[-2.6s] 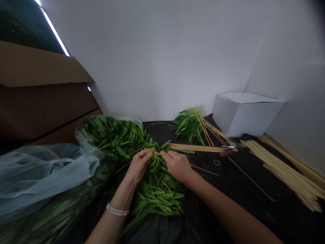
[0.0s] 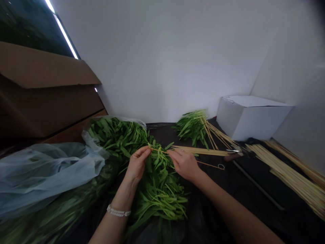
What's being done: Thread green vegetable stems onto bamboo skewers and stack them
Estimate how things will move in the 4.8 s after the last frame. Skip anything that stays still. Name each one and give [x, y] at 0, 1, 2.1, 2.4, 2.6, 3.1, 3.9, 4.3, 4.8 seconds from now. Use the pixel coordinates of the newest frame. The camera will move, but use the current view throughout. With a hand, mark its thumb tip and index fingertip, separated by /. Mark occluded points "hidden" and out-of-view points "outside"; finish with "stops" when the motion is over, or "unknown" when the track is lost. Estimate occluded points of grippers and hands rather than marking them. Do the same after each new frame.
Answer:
bamboo skewer: [187, 159] [188, 159] [190, 163] [190, 163] [191, 162] [203, 148] [200, 152] stops
bunch of loose green stems: [160, 197] [160, 197] [160, 197] [160, 197] [160, 197] [160, 197] [160, 197] [160, 197] [159, 159]
leafy green stem: [149, 157] [149, 158] [153, 161] [155, 162] [157, 160] hidden hidden hidden hidden
left hand: [152, 150]/[150, 147] [151, 150]/[150, 148] [155, 154]/[154, 154] [158, 156]/[157, 156] [157, 153]/[155, 151] [174, 169]/[179, 167] [127, 142]/[128, 139] [154, 226]/[170, 189] [156, 164]/[167, 148]
right hand: [172, 157]/[166, 153] [173, 157]/[167, 152] [172, 161]/[165, 155] [171, 161]/[165, 156] [175, 157]/[168, 151] [193, 142]/[185, 131] [186, 147]/[178, 137] [186, 148]/[178, 138] [188, 145]/[180, 136]

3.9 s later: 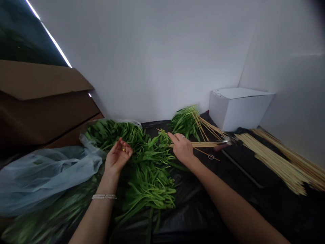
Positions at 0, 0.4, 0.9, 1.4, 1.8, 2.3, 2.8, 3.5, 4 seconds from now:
bamboo skewer: [188, 145] [188, 145] [190, 144] [190, 144] [191, 145] [191, 144] [191, 144] [184, 139] [178, 152]
bunch of loose green stems: [151, 186] [151, 186] [151, 154] [155, 167] stops
leafy green stem: hidden hidden hidden hidden hidden hidden [157, 172] [141, 152] [141, 156]
left hand: [120, 142]/[121, 139] [145, 210]/[159, 179] [147, 159]/[157, 143] [161, 164]/[162, 166] [161, 171]/[160, 172] [158, 166]/[159, 168] [160, 175]/[161, 173] [142, 141]/[142, 140] [144, 144]/[145, 143]
right hand: [176, 142]/[168, 133] [176, 143]/[168, 134] [177, 140]/[170, 132] [177, 141]/[170, 133] [178, 141]/[171, 132] [178, 140]/[171, 132] [178, 141]/[171, 133] [178, 135]/[172, 127] [165, 152]/[158, 147]

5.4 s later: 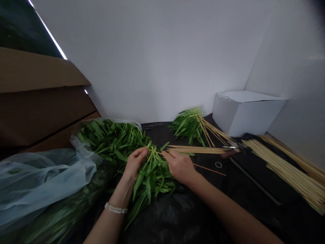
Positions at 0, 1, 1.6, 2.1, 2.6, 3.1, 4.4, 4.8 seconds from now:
bamboo skewer: [187, 163] [187, 164] [187, 164] [196, 145] [196, 149] [182, 160] [184, 163] [185, 164]
leafy green stem: hidden hidden hidden hidden [152, 179] [140, 157] [144, 160] [146, 160]
left hand: [149, 151]/[148, 149] [149, 152]/[148, 150] [152, 153]/[151, 153] [151, 154]/[149, 154] [159, 171]/[157, 170] [141, 148]/[141, 145] [146, 151]/[145, 149] [148, 151]/[146, 149]
right hand: [169, 160]/[161, 152] [169, 161]/[161, 153] [169, 161]/[161, 154] [192, 136]/[186, 128] [188, 138]/[181, 131] [167, 156]/[163, 156] [167, 158]/[161, 155] [167, 159]/[161, 155]

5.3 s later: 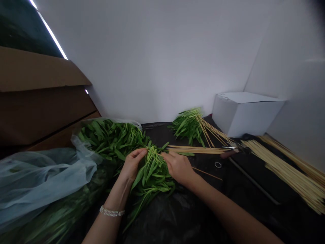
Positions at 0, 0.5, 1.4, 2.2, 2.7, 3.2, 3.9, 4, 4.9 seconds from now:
bamboo skewer: [185, 163] [183, 162] [175, 161] [177, 161] [177, 161] [176, 161] [164, 140] [168, 136] [201, 125]
left hand: [147, 151]/[146, 151] [153, 155]/[153, 153] [148, 154]/[146, 154] [145, 151]/[147, 151] [145, 151]/[145, 149] [146, 152]/[147, 151] [132, 147]/[132, 141] [129, 144]/[133, 141] [136, 146]/[140, 142]
right hand: [167, 160]/[160, 155] [166, 159]/[161, 154] [165, 160]/[160, 159] [167, 161]/[161, 158] [166, 161]/[161, 159] [167, 161]/[160, 158] [181, 143]/[179, 143] [183, 141]/[181, 142] [202, 131]/[202, 131]

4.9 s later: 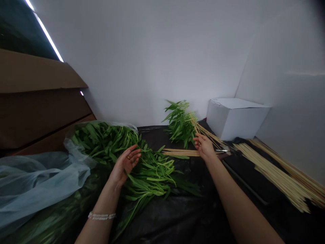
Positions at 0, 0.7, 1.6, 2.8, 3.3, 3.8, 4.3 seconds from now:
bamboo skewer: [196, 129] [204, 132] hidden hidden hidden hidden hidden
bamboo skewer: hidden hidden [190, 154] [177, 161] stops
leafy green stem: hidden hidden [153, 179] [137, 165] stops
left hand: [132, 150]/[136, 146] [139, 153]/[140, 155] [159, 180]/[159, 180] [138, 150]/[142, 149] [141, 151]/[145, 151] [141, 152]/[146, 152] [143, 153]/[149, 154]
right hand: [196, 135]/[196, 134] [196, 140]/[193, 137] [182, 154]/[181, 153] [166, 162]/[158, 154] stops

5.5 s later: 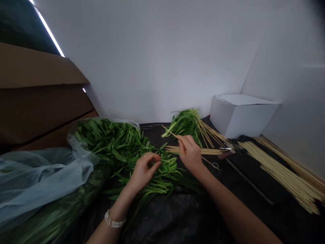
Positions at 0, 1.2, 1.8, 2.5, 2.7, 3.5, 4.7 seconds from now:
bamboo skewer: [190, 147] [189, 150] [182, 147] [177, 159] [178, 159] [178, 161] [184, 147]
leafy green stem: [168, 131] [164, 137] [157, 160] [147, 164] [147, 165] [147, 164] [164, 142]
leafy green stem: hidden [158, 162] [128, 151] [139, 158] [139, 158] [141, 158] [161, 140]
left hand: [161, 162]/[161, 159] [161, 162]/[162, 159] [125, 145]/[123, 141] [141, 148]/[142, 146] [141, 148]/[143, 146] [143, 150]/[145, 148] [147, 151]/[145, 148]
right hand: [181, 142]/[176, 137] [178, 144]/[173, 140] [178, 146]/[172, 139] [168, 159]/[160, 152] [169, 160]/[161, 152] [168, 161]/[160, 153] [179, 143]/[174, 138]

